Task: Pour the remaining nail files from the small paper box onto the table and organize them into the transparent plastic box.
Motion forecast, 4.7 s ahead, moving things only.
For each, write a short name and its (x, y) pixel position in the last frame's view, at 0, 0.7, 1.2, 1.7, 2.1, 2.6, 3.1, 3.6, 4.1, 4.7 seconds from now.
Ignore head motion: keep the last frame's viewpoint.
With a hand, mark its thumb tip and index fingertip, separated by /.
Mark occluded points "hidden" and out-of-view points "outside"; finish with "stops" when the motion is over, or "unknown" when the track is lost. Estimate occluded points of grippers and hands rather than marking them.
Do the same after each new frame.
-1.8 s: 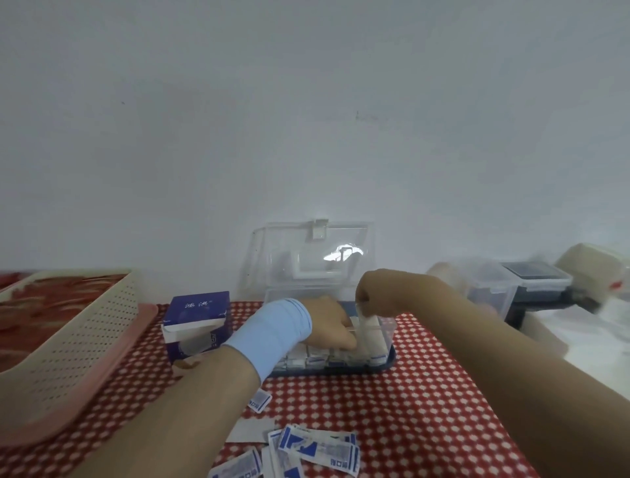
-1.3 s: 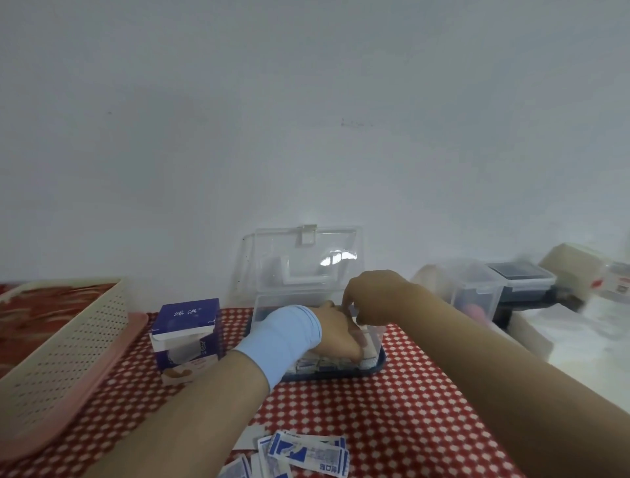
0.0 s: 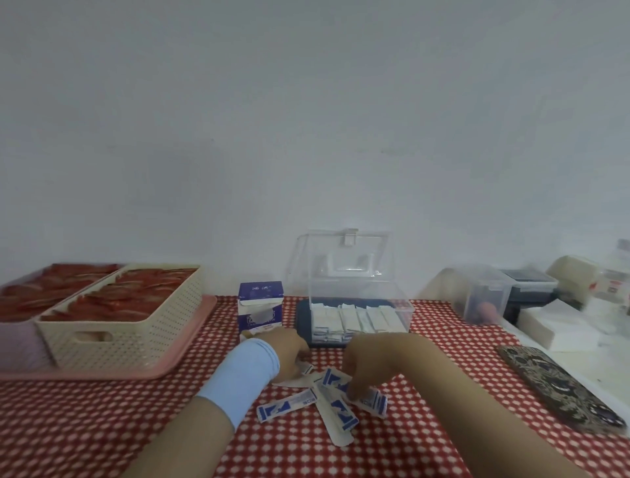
bunch of blue-and-white nail files: (356, 392) (310, 332) (310, 316) (308, 300) (305, 298) (296, 291) (298, 296) (305, 313) (322, 302) (348, 252)
left hand: (305, 364)/(310, 354) (286, 309)/(289, 324) (303, 311)/(302, 307) (300, 295)/(310, 293) (303, 292)/(311, 289) (292, 281)/(304, 283) (297, 286)/(312, 289) (303, 296)/(321, 302) (323, 286)/(334, 290) (353, 246)/(363, 254)
right hand: (345, 393)/(353, 386) (309, 327)/(311, 326) (308, 311)/(312, 311) (306, 290)/(301, 288) (299, 290)/(309, 271) (298, 283)/(311, 292) (294, 329)/(309, 309) (291, 352)/(308, 322) (327, 282)/(319, 281) (347, 282)/(354, 257)

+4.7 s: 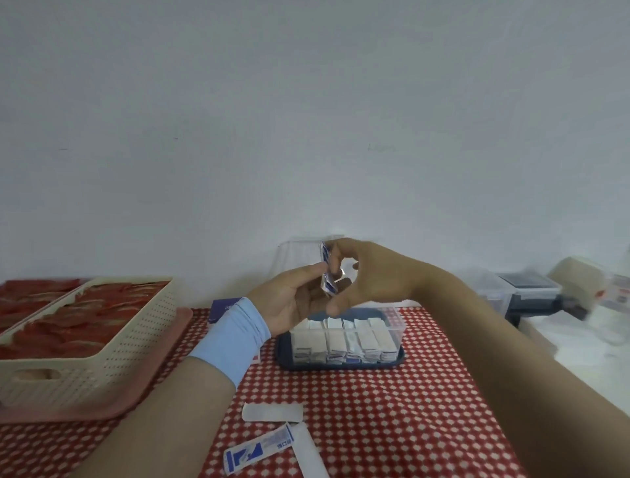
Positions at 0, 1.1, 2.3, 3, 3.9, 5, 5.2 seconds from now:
bunch of blue-and-white nail files: (328, 271) (357, 285) (352, 331) (358, 332) (351, 338) stops
bunch of three wrapped nail files: (277, 440) (277, 440) (277, 440) (277, 440) (288, 434) (289, 436) (288, 440)
left hand: (332, 265)/(344, 273) (339, 283)/(337, 299) (348, 347)/(345, 340) (347, 334)/(350, 323) (265, 428)/(273, 413) (290, 447)/(258, 450) (266, 454)/(264, 437)
right hand: (325, 309)/(333, 278) (366, 272)/(365, 280) (358, 315)/(357, 312) (362, 307)/(366, 311) (292, 456)/(304, 414) (299, 401)/(308, 396) (299, 412)/(311, 403)

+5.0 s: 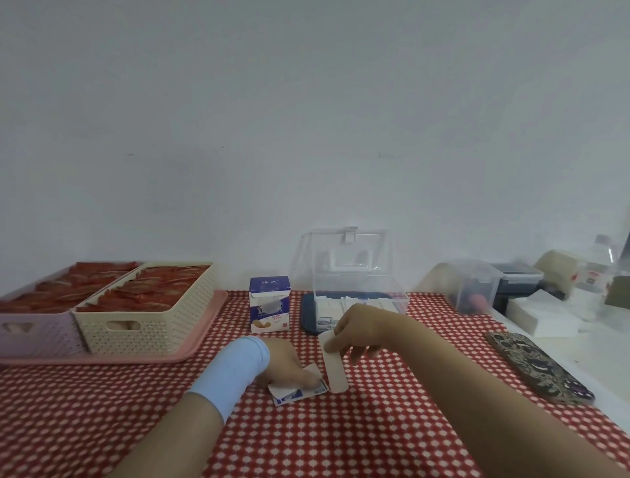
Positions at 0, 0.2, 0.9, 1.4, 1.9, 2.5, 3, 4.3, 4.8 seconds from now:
bunch of three wrapped nail files: (317, 377) (316, 381) (327, 334) (343, 265) (338, 244) (335, 240) (335, 250) (335, 305) (337, 316)
left hand: (321, 378)/(294, 384) (302, 384)/(297, 377) (332, 334)/(330, 323) (341, 260)/(353, 262) (341, 237)/(349, 240) (341, 231)/(352, 238) (339, 241)/(348, 247) (327, 319)/(314, 316) (340, 315)/(329, 316)
right hand: (327, 344)/(332, 344) (327, 352)/(335, 350) (325, 320)/(332, 323) (342, 253)/(337, 265) (340, 228)/(342, 229) (327, 258)/(339, 252) (347, 231)/(330, 231) (340, 287)/(336, 292) (338, 292)/(337, 298)

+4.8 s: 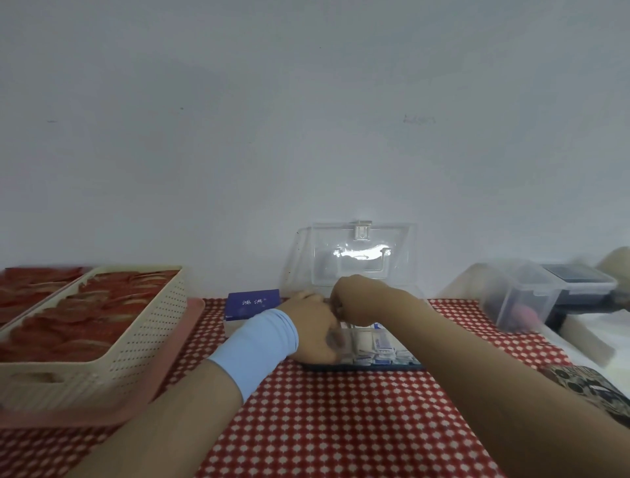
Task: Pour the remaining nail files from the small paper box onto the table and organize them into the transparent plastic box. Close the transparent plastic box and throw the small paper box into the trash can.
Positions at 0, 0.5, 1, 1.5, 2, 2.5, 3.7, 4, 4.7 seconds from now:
transparent plastic box with hinged lid: (365, 302) (365, 302) (368, 300) (373, 308) (374, 321) (370, 328) stops
small blue-and-white paper box: (251, 311) (251, 311) (251, 311) (251, 311) (251, 311) (251, 311) (244, 335) (237, 326) (480, 356)
left hand: (349, 350)/(334, 345) (346, 339)/(344, 328) (329, 261)/(308, 238) (338, 259)/(335, 230) (345, 319)/(351, 290) (358, 326)/(348, 300) (233, 308)/(234, 310) (233, 315)/(239, 297) (429, 291)/(412, 268)
right hand: (345, 308)/(343, 316) (351, 286)/(338, 295) (415, 258)/(423, 224) (430, 256)/(420, 241) (424, 317)/(417, 285) (376, 332)/(374, 295) (259, 326)/(264, 300) (249, 330)/(253, 290) (486, 310)/(496, 265)

